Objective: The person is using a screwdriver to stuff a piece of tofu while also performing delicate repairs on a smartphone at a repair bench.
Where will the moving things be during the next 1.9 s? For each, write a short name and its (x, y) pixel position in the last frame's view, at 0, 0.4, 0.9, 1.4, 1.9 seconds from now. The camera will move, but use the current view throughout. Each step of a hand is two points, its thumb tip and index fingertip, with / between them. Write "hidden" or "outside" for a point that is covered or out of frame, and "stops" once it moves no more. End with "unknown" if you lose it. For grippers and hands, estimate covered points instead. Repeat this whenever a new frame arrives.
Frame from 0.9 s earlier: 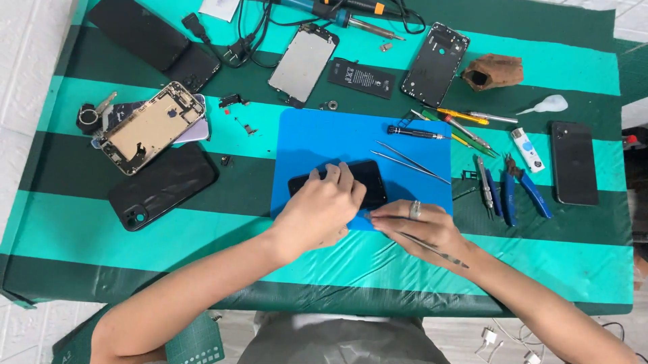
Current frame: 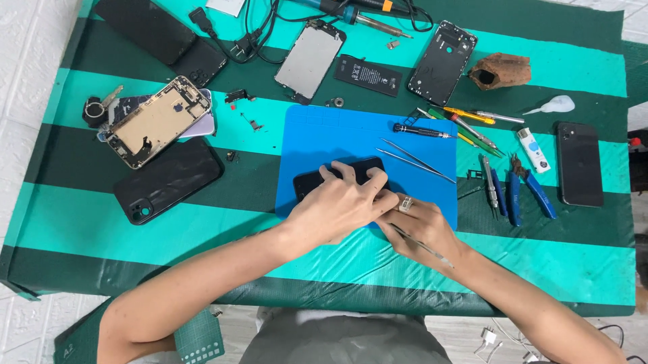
thin metal pry tool: (419, 244) (409, 229) (398, 219) (384, 207) (382, 185)
left hand: (355, 202)/(373, 191) (354, 203)/(372, 194) (333, 211)/(353, 183) (326, 218)/(341, 169) (327, 220)/(341, 171)
right hand: (374, 213)/(374, 220) (376, 210)/(376, 219) (368, 208)/(368, 218) (360, 207)/(356, 213) (364, 209)/(361, 213)

